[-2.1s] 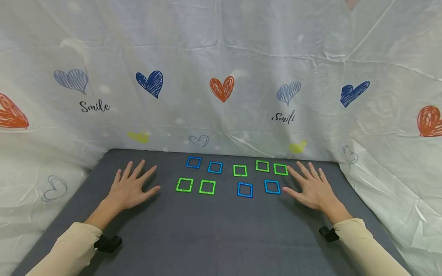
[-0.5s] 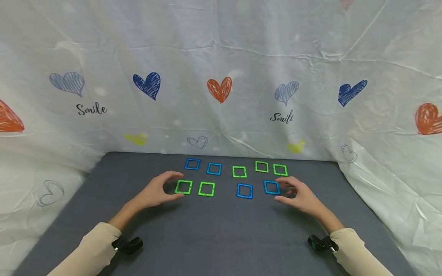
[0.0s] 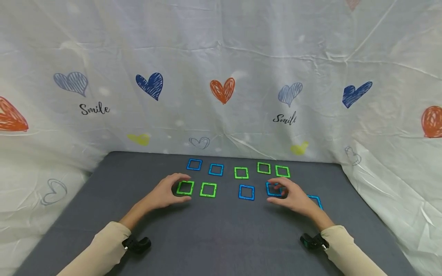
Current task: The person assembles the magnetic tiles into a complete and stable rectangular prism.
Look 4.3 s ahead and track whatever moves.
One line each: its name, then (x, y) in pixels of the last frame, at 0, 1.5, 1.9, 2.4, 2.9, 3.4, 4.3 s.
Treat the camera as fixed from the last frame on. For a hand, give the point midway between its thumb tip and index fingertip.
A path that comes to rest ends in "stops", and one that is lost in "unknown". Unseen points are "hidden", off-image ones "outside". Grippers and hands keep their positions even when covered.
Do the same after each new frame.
left hand: (188, 189) (204, 189) (205, 190) (205, 190) (204, 187) (205, 186) (212, 188)
right hand: (267, 191) (246, 192) (246, 193) (246, 193) (246, 193) (247, 190) (238, 189)

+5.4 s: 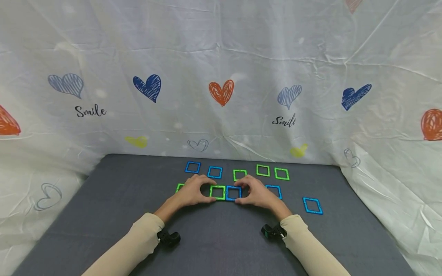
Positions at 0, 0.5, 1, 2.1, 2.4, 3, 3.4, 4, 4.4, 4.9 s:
left hand: (215, 193) (211, 192) (191, 190) (164, 191) (171, 190) (179, 191) (180, 191) (183, 192) (183, 192) (180, 187)

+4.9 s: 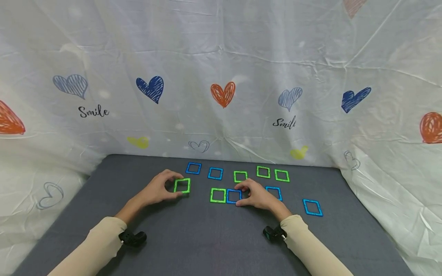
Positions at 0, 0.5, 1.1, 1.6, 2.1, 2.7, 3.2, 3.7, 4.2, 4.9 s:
green square magnetic tile: (182, 186) (180, 186) (181, 187) (183, 189) (188, 190) (192, 189) (195, 189) (196, 189) (200, 190) (203, 190)
left hand: (181, 187) (178, 186) (179, 188) (181, 190) (185, 190) (190, 189) (193, 188) (195, 189) (199, 189) (202, 190)

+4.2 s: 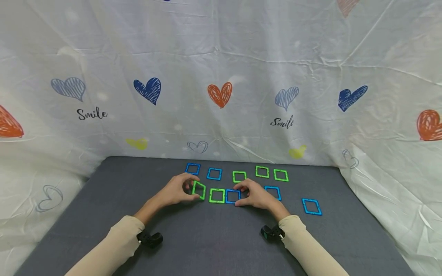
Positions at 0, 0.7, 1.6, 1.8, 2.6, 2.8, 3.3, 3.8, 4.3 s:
green square magnetic tile: (199, 190) (201, 191) (203, 192) (203, 192) (206, 191) stops
left hand: (198, 189) (201, 190) (203, 192) (203, 191) (206, 188) (205, 187) (205, 187) (207, 188) (209, 188)

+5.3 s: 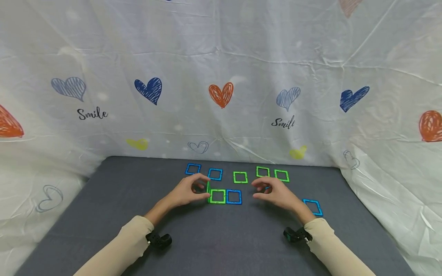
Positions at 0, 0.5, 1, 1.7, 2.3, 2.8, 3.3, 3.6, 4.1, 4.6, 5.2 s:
blue square magnetic tile: (274, 194) (274, 194) (274, 194) (274, 194) (274, 194) (274, 195) (274, 195) (273, 193) (268, 189) (260, 189) (253, 193)
right hand: (251, 191) (263, 192) (272, 197) (273, 200) (271, 202) (272, 202) (272, 201) (272, 199) (270, 194) (262, 191) (255, 189)

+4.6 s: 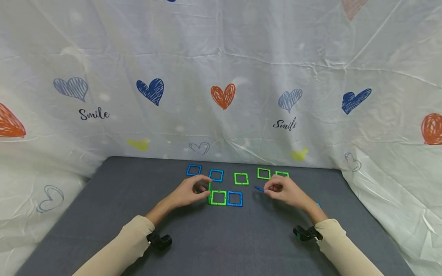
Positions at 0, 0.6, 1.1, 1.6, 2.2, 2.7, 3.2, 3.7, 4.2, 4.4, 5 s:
blue square magnetic tile: (262, 190) (255, 194) (249, 194) (245, 195) (238, 198) (232, 199) (225, 199) (220, 201) stops
right hand: (263, 192) (256, 190) (251, 190) (247, 191) (240, 193) (233, 194) (226, 195) (220, 197) (215, 200) stops

